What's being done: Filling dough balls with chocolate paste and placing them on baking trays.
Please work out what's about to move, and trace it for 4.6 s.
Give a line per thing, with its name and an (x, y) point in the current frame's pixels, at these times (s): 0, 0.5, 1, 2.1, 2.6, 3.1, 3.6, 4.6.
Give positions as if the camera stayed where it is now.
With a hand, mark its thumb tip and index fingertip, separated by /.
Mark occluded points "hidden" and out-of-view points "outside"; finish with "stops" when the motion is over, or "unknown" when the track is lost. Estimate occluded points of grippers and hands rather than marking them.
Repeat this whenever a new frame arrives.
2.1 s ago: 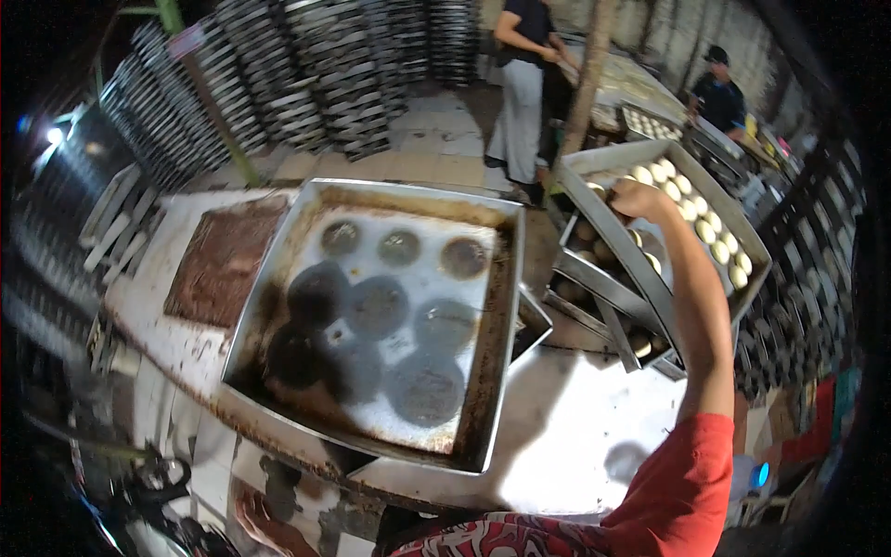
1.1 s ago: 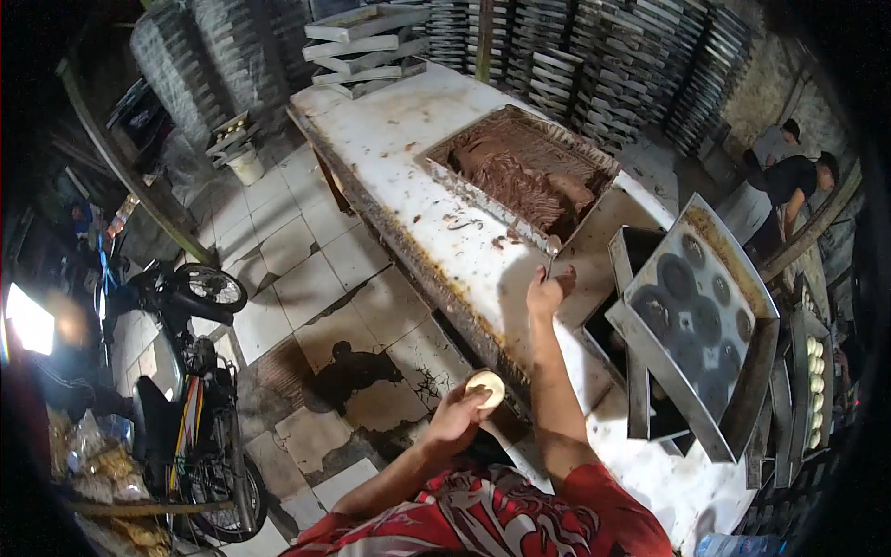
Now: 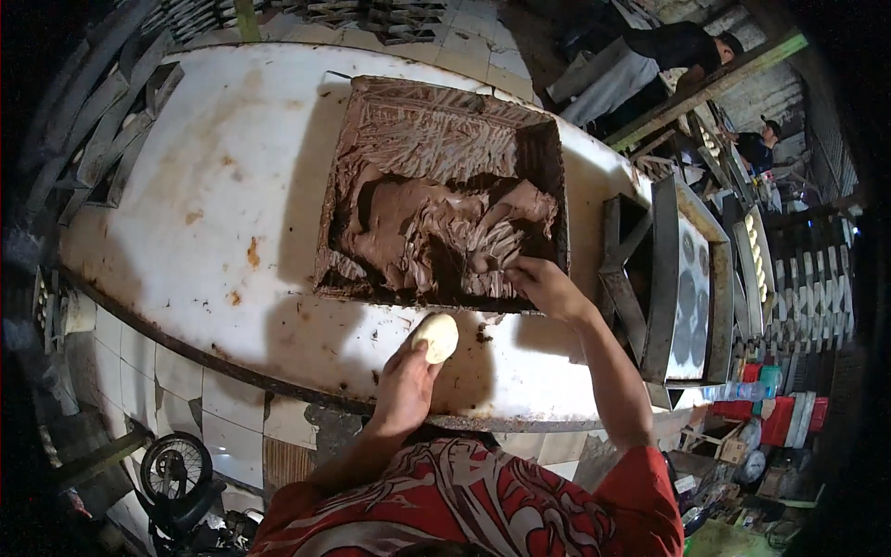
metal spoon: (493, 267) (545, 313) (554, 335) (554, 335) (554, 335) (554, 335) (554, 328) (554, 313)
pale dough ball: (436, 337) (466, 372) (539, 478) hidden (681, 418) (688, 348) stops
pale dough ball: hidden hidden hidden hidden hidden hidden (743, 248) (543, 466)
left hand: (421, 343)/(430, 326) (451, 396)/(459, 365) (531, 476)/(531, 447) (660, 426)/(667, 411) (641, 446)/(642, 430) (670, 456)/(687, 438) (701, 421)/(705, 400) (548, 472)/(531, 453)
right hand: (515, 280)/(508, 275) (540, 340)/(539, 331) (547, 475)/(537, 462) (659, 399)/(660, 396) (679, 420)/(678, 409) (707, 333)/(712, 310) (745, 254)/(745, 244) (529, 315)/(546, 304)

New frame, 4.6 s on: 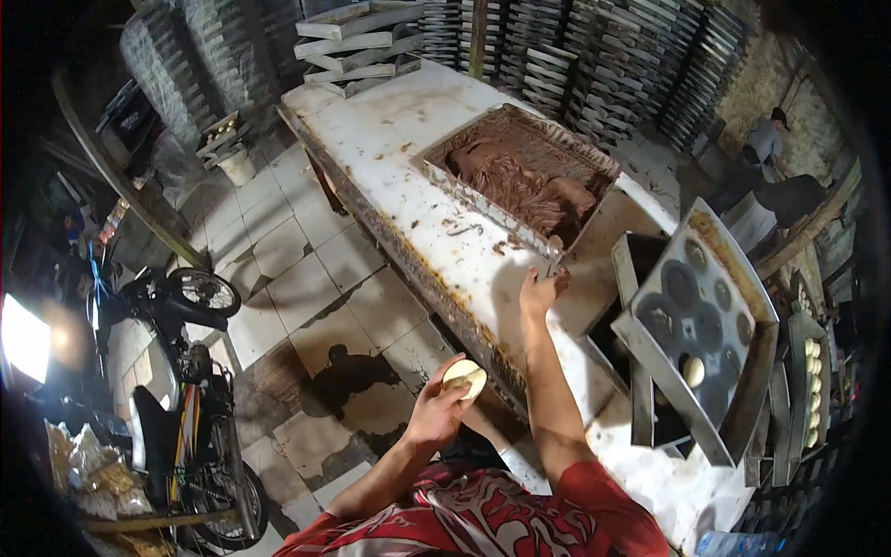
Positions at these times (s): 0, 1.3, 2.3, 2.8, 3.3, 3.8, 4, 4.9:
metal spoon: (551, 259) (496, 185) (536, 268) stops
pale dough ball: (464, 379) (448, 181) (441, 356) (586, 483) (680, 493) (680, 503) (680, 508) (713, 403)
left hand: (464, 382)/(464, 356) (437, 186)/(452, 193) (441, 351)/(454, 338) (578, 475)/(589, 466) (664, 505)/(688, 483) (616, 496)/(625, 479) (600, 479)/(608, 467) (656, 495)/(655, 487)
right hand: (537, 273)/(555, 271) (514, 204)/(515, 208) (456, 378)/(456, 360) (597, 486)/(603, 474) (681, 483)/(682, 477) (661, 475)/(664, 473) (680, 502)/(685, 497) (798, 336)/(797, 331)

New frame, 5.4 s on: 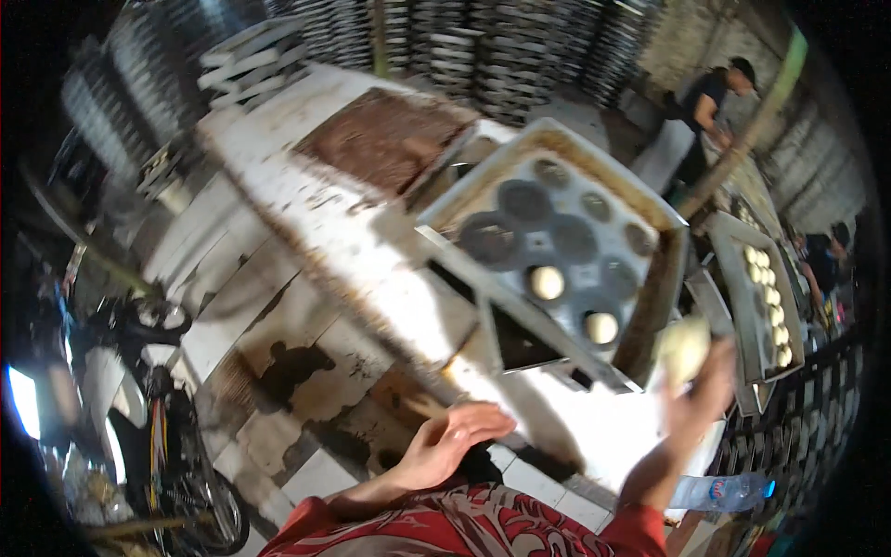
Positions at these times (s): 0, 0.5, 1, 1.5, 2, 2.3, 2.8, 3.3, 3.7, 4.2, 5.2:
metal spoon: (391, 219) (391, 219) (351, 193) (343, 183) (335, 173) (402, 214) (386, 216) (386, 216) (386, 216) (386, 216) hidden
pale dough ball: (682, 348) (303, 365) (336, 244) (295, 181) (325, 156) (309, 178) (305, 280) (424, 384) hidden hidden (488, 239)
left hand: (458, 433)/(490, 408) (286, 365)/(299, 350) (329, 256)/(337, 239) (292, 189)/(309, 191) (306, 148)/(327, 153) (290, 171)/(308, 164) (300, 282)/(312, 265) (432, 386)/(445, 378) (597, 447)/(618, 429) (494, 443)/(510, 429) (471, 428)/(482, 425)
right hand: (645, 371)/(668, 340) (356, 258)/(366, 260) (358, 199)/(359, 197) (398, 197)/(401, 198) (342, 187)/(340, 177) (397, 240)/(400, 224) (293, 289)/(301, 280) (445, 397)/(451, 385) (621, 444)/(623, 441) (607, 417)/(604, 422) (753, 294)/(754, 303)

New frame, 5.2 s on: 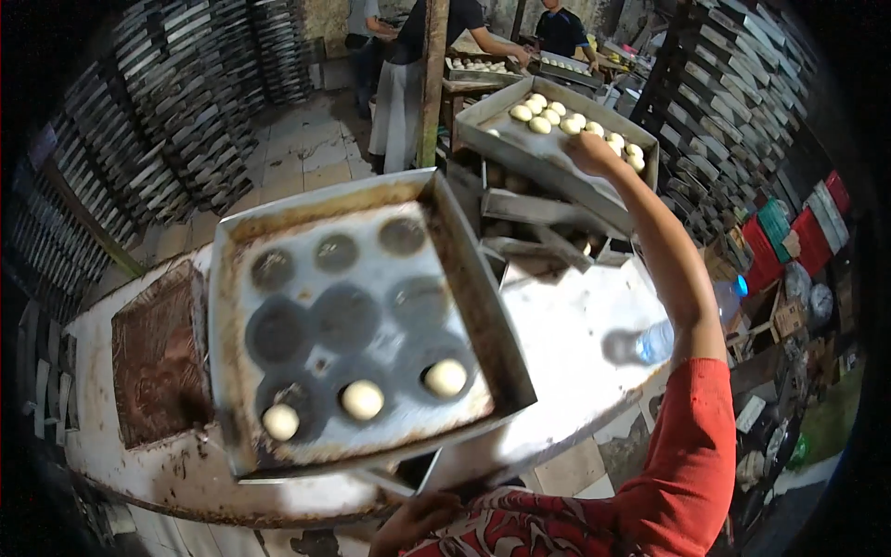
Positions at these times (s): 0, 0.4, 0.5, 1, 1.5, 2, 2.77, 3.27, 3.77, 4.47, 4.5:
metal spoon: hidden hidden hidden hidden (225, 420) (189, 425) (165, 439) (221, 434) stops
pale dough ball: hidden (532, 128) (526, 119) outside outside (229, 485) (169, 451) (180, 486) (280, 536) (547, 405) (548, 407)
left hand: (447, 517)/(451, 502) (493, 466)/(485, 457) (492, 469)/(485, 458) outside outside/(292, 556) (226, 496)/(222, 477) (153, 454)/(163, 445) (169, 499)/(165, 471) (278, 541)/(269, 522) (535, 405)/(517, 379) (535, 409)/(519, 378)
right hand: (551, 151)/(558, 154) (523, 121)/(529, 119) (521, 104)/(524, 103) outside (225, 434)/(234, 422) (194, 428)/(197, 425) (164, 435)/(175, 446) (235, 451)/(242, 448) outside (545, 418)/(540, 407) (546, 398)/(540, 391)

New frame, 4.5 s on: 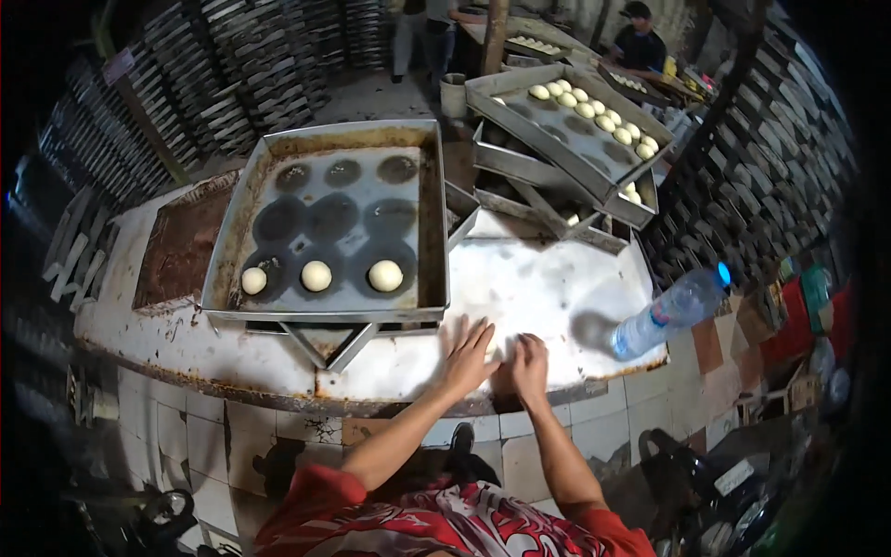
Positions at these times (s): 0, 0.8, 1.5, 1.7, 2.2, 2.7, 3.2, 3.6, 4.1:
metal spoon: (218, 308) (218, 308) (218, 308) (218, 308) (218, 308) (218, 308) (218, 300) (188, 247) (172, 295)
pale dough ball: (500, 361) (449, 422) (325, 224) stops
pale dough ball: hidden hidden hidden hidden (376, 159) (260, 460) (209, 393) (177, 327) (168, 303)
left hand: (489, 360)/(480, 322) (351, 430)/(360, 411) (401, 388)/(414, 379) (411, 349)/(422, 339) (347, 425)/(369, 393) (247, 479)/(244, 454) (208, 395)/(197, 384) (170, 338)/(180, 322) (157, 308)/(169, 301)
right hand: (502, 352)/(498, 343) (428, 409)/(427, 391) (526, 92)/(532, 94) (534, 93)/(532, 89) (392, 186)/(385, 151) (216, 426)/(219, 428) (217, 320)/(222, 312) (196, 259)/(195, 253) (182, 298)/(180, 295)

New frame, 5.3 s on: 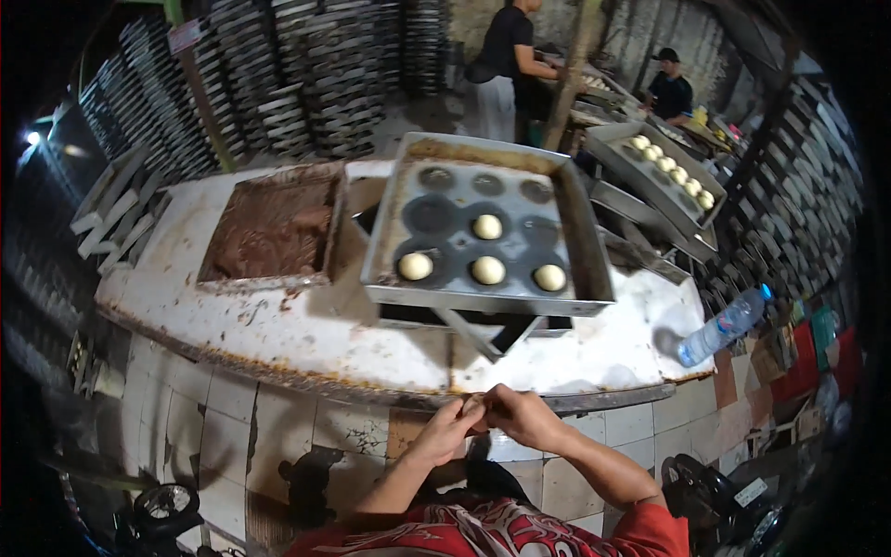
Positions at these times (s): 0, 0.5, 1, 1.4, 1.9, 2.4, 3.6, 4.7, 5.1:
metal spoon: (306, 295) (306, 295) (306, 295) (306, 295) hidden hidden (288, 301) (324, 278) (318, 285)
pale dough ball: (476, 407) (471, 335) (464, 251) (457, 184) (430, 210) stops
pale dough ball: hidden hidden hidden hidden hidden (667, 167) (307, 365) (250, 295) (317, 396)
left hand: (479, 406)/(484, 399) (600, 386)/(595, 361) (534, 424)/(538, 409) (501, 423)/(510, 406) (528, 409)/(532, 401) (581, 379)/(575, 378) (327, 372)/(323, 361) (237, 302)/(234, 284) (317, 396)/(314, 377)
right hand: (490, 415)/(495, 400) (591, 367)/(590, 362) (586, 378)/(590, 365) (467, 183)/(464, 181) (597, 137)/(602, 140) (665, 165)/(665, 159) (311, 309)/(310, 304) (338, 314)/(330, 291) (332, 406)/(321, 390)

